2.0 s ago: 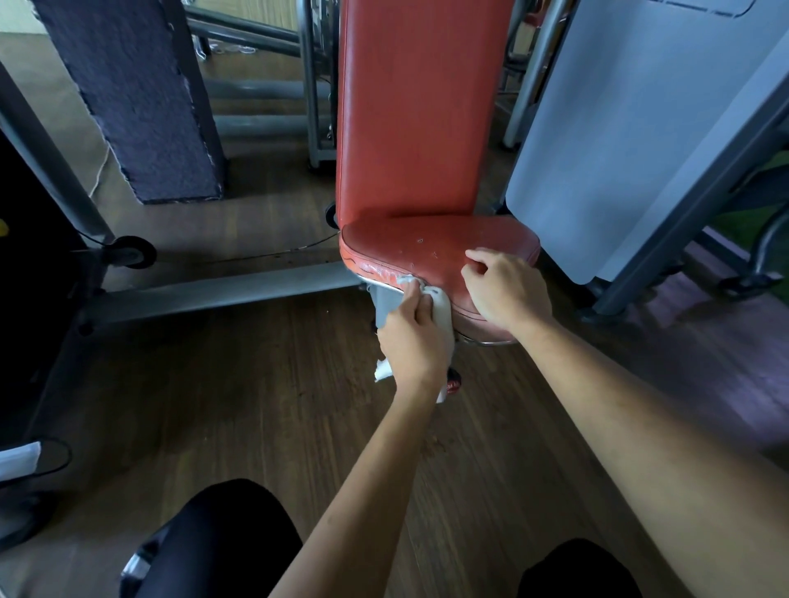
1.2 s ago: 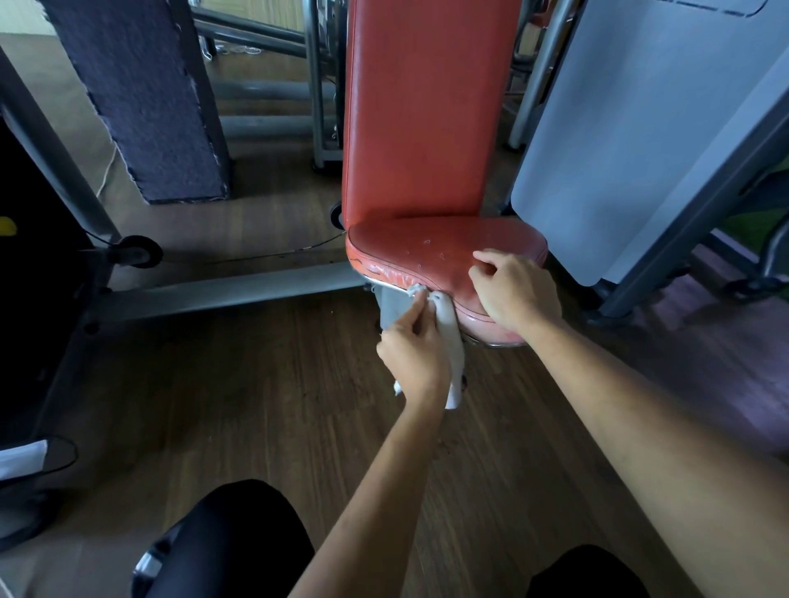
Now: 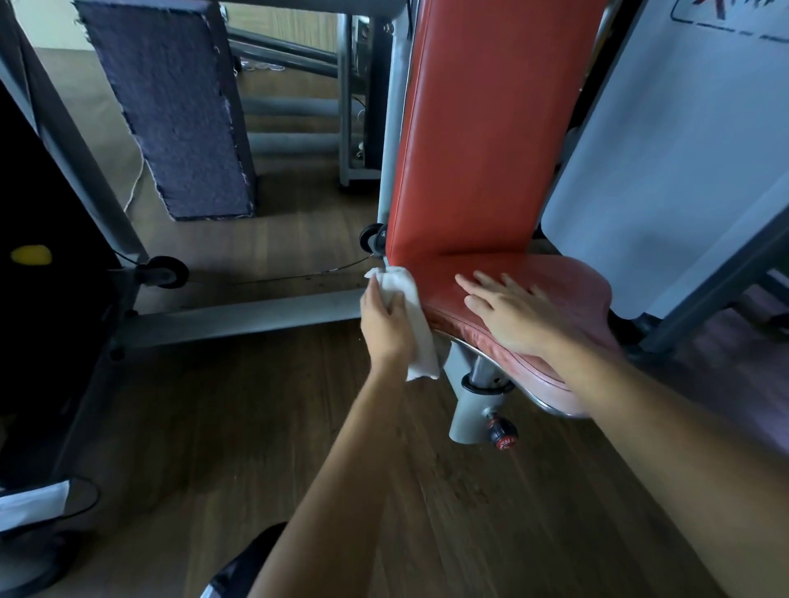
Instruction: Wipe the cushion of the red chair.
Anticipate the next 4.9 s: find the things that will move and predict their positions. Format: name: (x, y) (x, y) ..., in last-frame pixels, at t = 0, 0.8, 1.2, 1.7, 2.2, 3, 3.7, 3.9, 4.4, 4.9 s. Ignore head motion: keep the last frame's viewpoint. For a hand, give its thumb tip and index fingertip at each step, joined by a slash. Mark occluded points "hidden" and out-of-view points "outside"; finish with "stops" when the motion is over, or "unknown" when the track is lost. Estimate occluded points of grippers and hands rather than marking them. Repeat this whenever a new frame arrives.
white cleaning cloth: (408, 318) (420, 332) (427, 337) (416, 331) (412, 319) (417, 330) (401, 319) (421, 333) (426, 335) (413, 327)
left hand: (395, 298)/(375, 271) (414, 316)/(389, 285) (426, 322)/(402, 290) (411, 318)/(394, 290) (394, 276)/(406, 265) (403, 278)/(407, 265) (396, 264)/(409, 261) (408, 290)/(411, 278) (408, 280)/(413, 274) (406, 275)/(411, 286)

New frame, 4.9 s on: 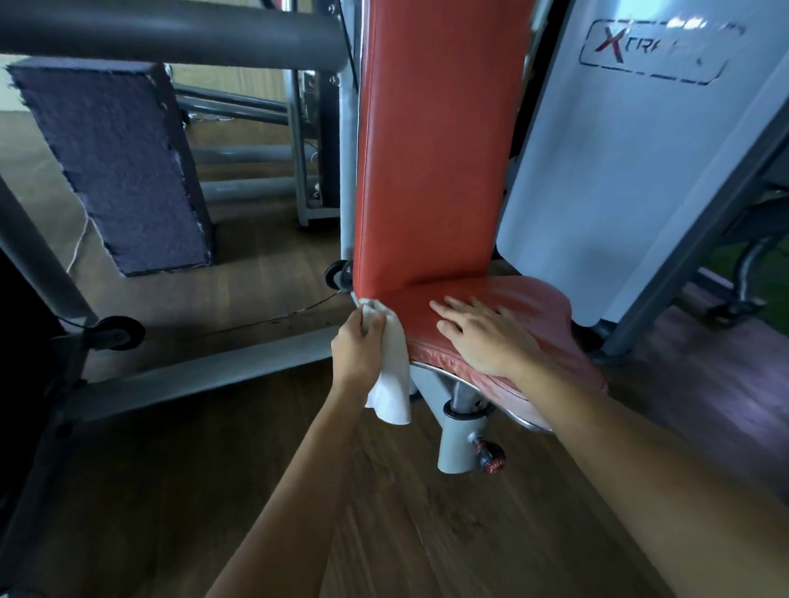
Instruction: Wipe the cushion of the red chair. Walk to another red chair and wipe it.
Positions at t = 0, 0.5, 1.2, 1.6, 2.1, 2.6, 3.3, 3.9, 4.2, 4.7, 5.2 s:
white cleaning cloth: (390, 363) (397, 364) (482, 366) (470, 368) (489, 302) hidden hidden hidden hidden hidden hidden
left hand: (376, 311)/(383, 322) (397, 294)/(399, 312) (435, 317)/(434, 309) (432, 338)/(420, 315) (409, 273)/(399, 278) unknown
right hand: (441, 318)/(432, 298) (481, 316)/(471, 315) (498, 324)/(495, 288) (465, 345)/(465, 305) (503, 289)/(486, 254) unknown

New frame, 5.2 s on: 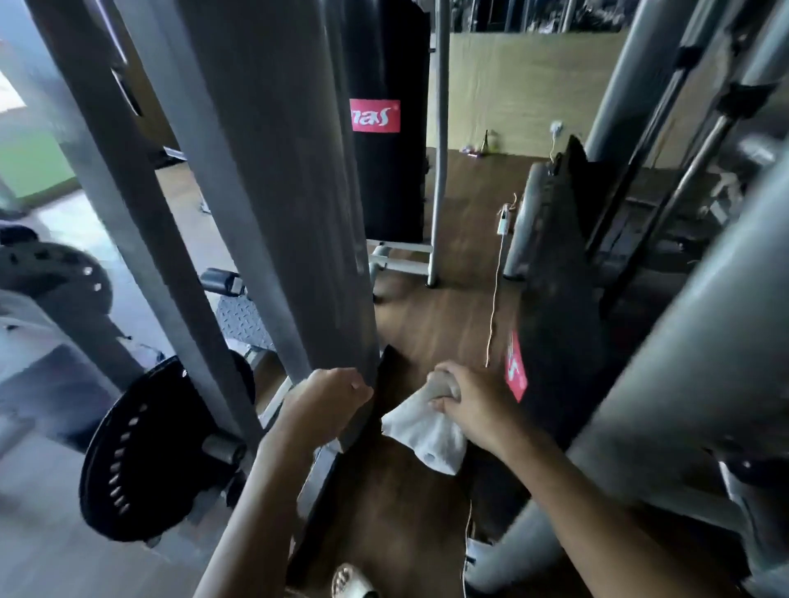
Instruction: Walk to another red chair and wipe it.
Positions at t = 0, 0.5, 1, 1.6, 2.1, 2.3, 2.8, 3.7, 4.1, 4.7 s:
white cleaning cloth: (427, 425) (438, 279) (464, 192) (478, 132) (491, 100) (496, 91) (508, 83) (484, 64) (464, 58) (419, 54)
left hand: (367, 383)/(362, 390) (394, 242)/(389, 246) (438, 168)/(431, 176) (454, 125)/(450, 131) (479, 95)/(477, 98) (486, 81)/(484, 87) (488, 75)/(484, 82) (465, 62)/(462, 65) (447, 54)/(444, 60) (409, 54)/(409, 58)
right hand: (428, 399)/(431, 366) (439, 263)/(449, 249) (470, 182)/(474, 178) (480, 123)/(486, 119) (496, 90)/(497, 90) (504, 78)/(503, 82) (511, 76)/(511, 74) (482, 58)/(481, 58) (460, 52)/(458, 53) (415, 49)/(413, 49)

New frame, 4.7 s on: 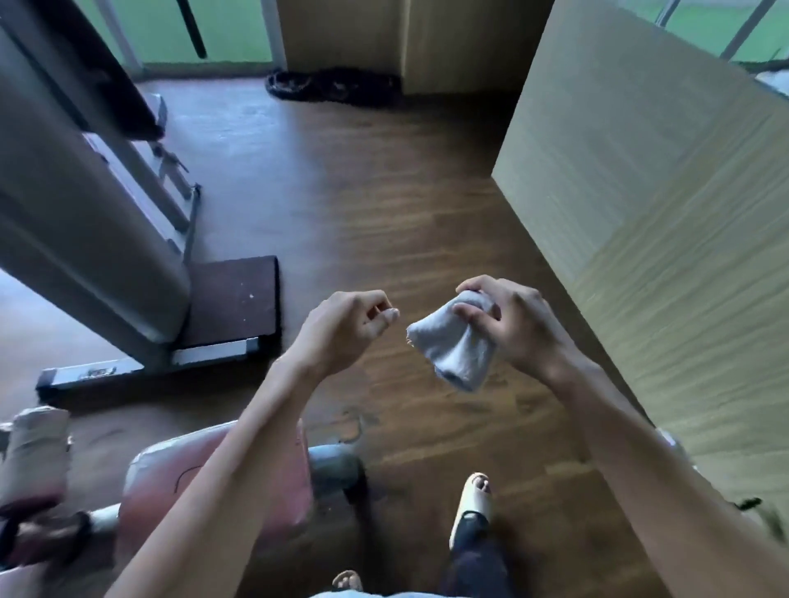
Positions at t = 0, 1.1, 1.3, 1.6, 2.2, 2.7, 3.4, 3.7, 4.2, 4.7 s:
white cleaning cloth: (454, 342) (315, 368) (309, 375) (301, 399) (272, 459) (263, 453) (266, 475) (266, 485) (265, 496) (264, 494)
left hand: (392, 309)/(383, 319) (242, 458)/(259, 456) (258, 470)/(272, 467) (277, 496)/(285, 485) (251, 531)/(238, 532) (247, 537)/(223, 550) (247, 541)/(227, 548) (246, 541)/(227, 548) (247, 547)/(229, 547) (246, 549)/(226, 550)
right hand: (457, 305)/(459, 294) (289, 352)/(271, 352) (288, 365)/(270, 368) (285, 397)/(266, 401) (267, 459)/(241, 456) (270, 436)/(244, 445) (263, 485)/(241, 490) (260, 494)/(241, 505) (257, 505)/(240, 518) (253, 499)/(234, 509)

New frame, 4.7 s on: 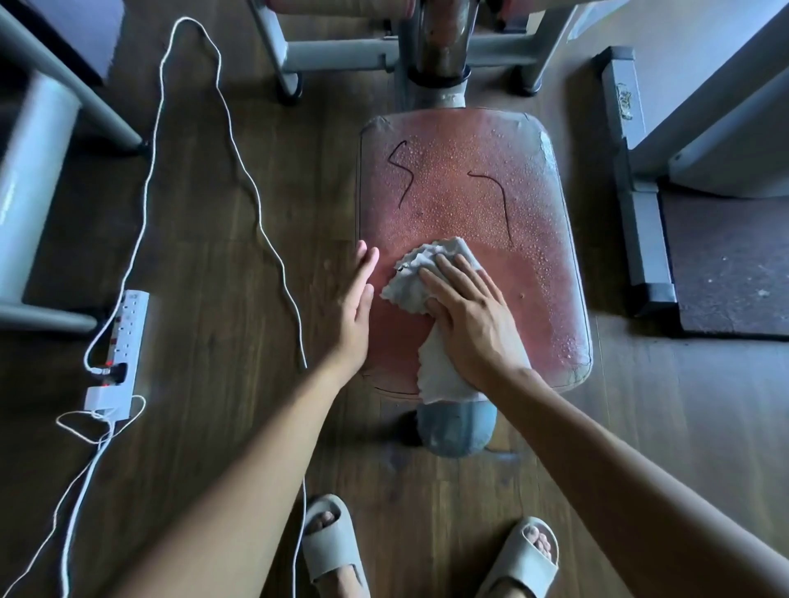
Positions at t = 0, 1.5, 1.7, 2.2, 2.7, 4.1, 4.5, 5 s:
white cleaning cloth: (439, 313) (518, 337) (507, 272) (503, 256) (497, 242) (494, 234) (474, 355) (441, 377)
left hand: (364, 285)/(371, 254) (396, 275)/(384, 245) (388, 276)/(384, 243) (389, 277)/(382, 244) (388, 277)/(382, 241) (387, 277)/(383, 243) (386, 282)/(385, 247) (388, 289)/(392, 254)
right hand: (435, 296)/(427, 264) (514, 328)/(503, 295) (502, 243)/(486, 208) (491, 239)/(475, 213) (494, 214)/(473, 190) (476, 238)/(465, 213) (475, 345)/(455, 315) (442, 385)/(429, 351)

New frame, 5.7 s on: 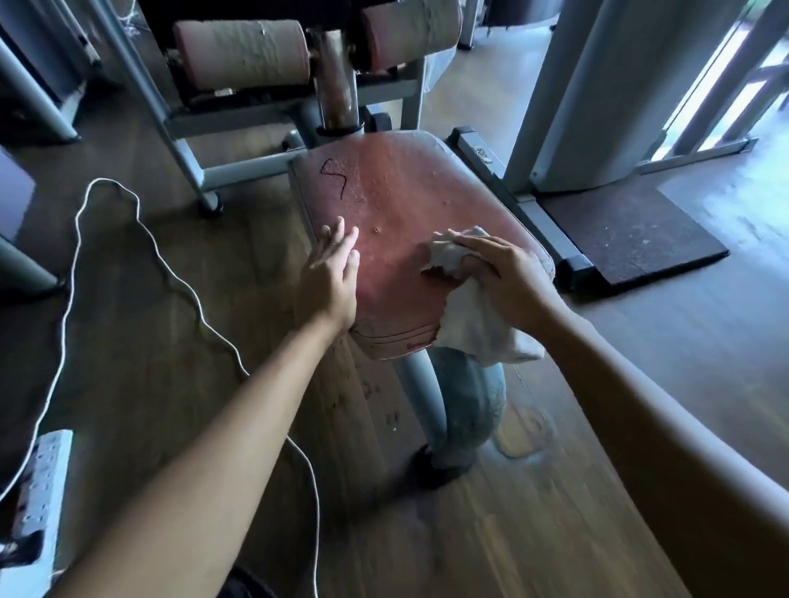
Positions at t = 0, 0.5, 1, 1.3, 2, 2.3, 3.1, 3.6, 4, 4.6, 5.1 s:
white cleaning cloth: (478, 300) (431, 351) (450, 338) (417, 374) (393, 380) (409, 359) (388, 387) (420, 361) (472, 346) (508, 306) (514, 303)
left hand: (353, 254)/(355, 235) (381, 275)/(390, 253) (373, 272)/(390, 255) (372, 271)/(389, 254) (371, 270)/(389, 254) (370, 268)/(389, 254) (371, 269)/(389, 256) (372, 268)/(389, 254) (373, 268)/(391, 255) (405, 257)/(422, 251) (403, 255)/(420, 250)
right hand: (472, 256)/(461, 233) (437, 350)/(445, 331) (425, 347)/(448, 320) (439, 349)/(452, 322) (421, 354)/(434, 320) (405, 355)/(426, 322) (418, 357)/(441, 323) (430, 353)/(454, 319) (486, 342)/(505, 319) (509, 314)/(532, 290) (514, 314)/(538, 288)

